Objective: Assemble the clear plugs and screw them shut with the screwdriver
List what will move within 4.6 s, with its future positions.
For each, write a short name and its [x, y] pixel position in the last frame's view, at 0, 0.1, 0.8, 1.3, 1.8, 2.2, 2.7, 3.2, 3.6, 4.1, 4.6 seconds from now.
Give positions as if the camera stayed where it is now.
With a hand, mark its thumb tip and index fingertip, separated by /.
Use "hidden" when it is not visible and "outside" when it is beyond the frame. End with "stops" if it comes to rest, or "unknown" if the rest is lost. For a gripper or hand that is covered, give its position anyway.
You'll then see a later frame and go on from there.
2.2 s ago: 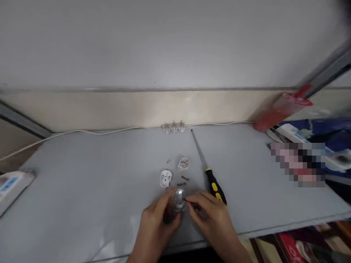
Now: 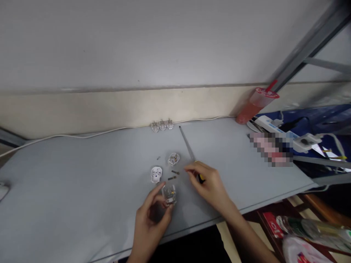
clear plug body: [169, 194] [167, 192] [168, 194] [168, 195] [167, 195] [170, 195] [170, 195] [169, 197] [170, 198] [173, 193] [173, 178]
metal plug pin: [172, 178] [172, 178] [170, 183] [168, 186] hidden hidden hidden hidden hidden hidden hidden
metal plug pin: [175, 172] [175, 172] [175, 172] [175, 172] [175, 172] [175, 172] [173, 174] [169, 192] hidden hidden hidden
left hand: [170, 204]/[165, 183] [168, 203]/[162, 184] [169, 204]/[164, 183] [169, 206]/[166, 185] [168, 205]/[165, 184] [170, 206]/[167, 184] [169, 205]/[166, 184] [170, 205]/[168, 184] [171, 206]/[169, 184] [174, 205]/[171, 178] [154, 192]/[156, 179]
right hand: [191, 172]/[184, 170] [184, 172]/[178, 170] [176, 184]/[171, 186] [174, 188]/[167, 187] [173, 190]/[166, 188] [174, 189]/[168, 179] [178, 176]/[175, 176] [175, 193]/[168, 194] [175, 200]/[162, 199] [180, 195]/[169, 182] [178, 178]/[174, 172]

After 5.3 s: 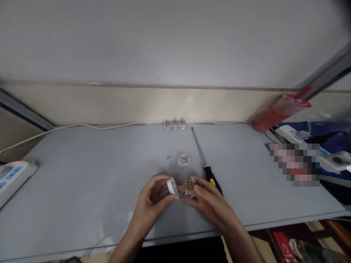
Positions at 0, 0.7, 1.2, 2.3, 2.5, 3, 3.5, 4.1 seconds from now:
clear plug body: [189, 188] [185, 189] [181, 190] [168, 183] [169, 188] [173, 188] [174, 186] [176, 185]
white plug cover: [173, 188] [175, 189] [176, 190] [166, 182] [168, 187] [173, 187] hidden hidden
black and yellow screwdriver: [207, 168] [207, 168] [207, 168] [207, 168] [207, 168] [207, 168] [207, 170] [227, 152]
left hand: [175, 196]/[170, 181] [178, 196]/[175, 181] [178, 199]/[174, 179] [168, 189]/[165, 176] [166, 190]/[166, 180] [168, 185]/[170, 178] [174, 182]/[176, 178] [168, 161]/[172, 161]
right hand: [194, 186]/[187, 181] [182, 190]/[180, 182] [180, 196]/[177, 182] [173, 193]/[170, 177] [170, 200]/[169, 183] [174, 194]/[175, 196] [210, 177]/[198, 165] [231, 170]/[224, 158]

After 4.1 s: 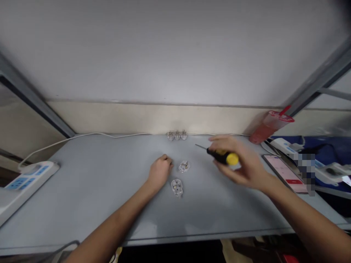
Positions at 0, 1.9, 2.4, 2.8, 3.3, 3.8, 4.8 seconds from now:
clear plug body: [177, 187] [177, 185] [181, 190] stops
black and yellow screwdriver: [217, 153] hidden hidden hidden [207, 132] [209, 137] [209, 137]
left hand: [171, 165]/[174, 166] [179, 197]/[177, 176] [182, 201]/[183, 182] [182, 202]/[183, 182] [184, 202]/[180, 184] stops

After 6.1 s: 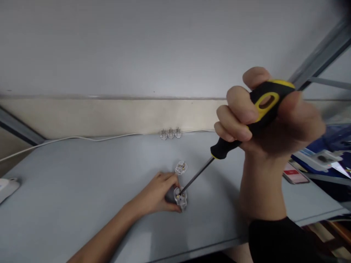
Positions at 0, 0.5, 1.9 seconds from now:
right hand: [295, 86]/[269, 88] [271, 102]/[265, 91] [286, 90]/[247, 81]

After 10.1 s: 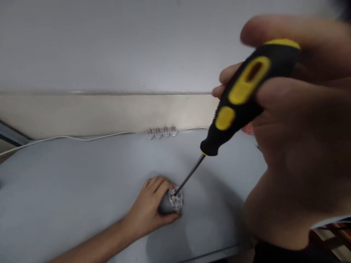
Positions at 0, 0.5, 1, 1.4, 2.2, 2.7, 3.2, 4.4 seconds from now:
black and yellow screwdriver: [219, 133] hidden [227, 139] [220, 131] [214, 135] [213, 131] [213, 131] hidden
left hand: [175, 214]/[175, 193] [175, 214]/[174, 194] [173, 216]/[174, 194] [174, 215]/[174, 194] [175, 216]/[174, 195] [175, 216]/[174, 195] [175, 217]/[174, 194] [169, 191]/[169, 185]

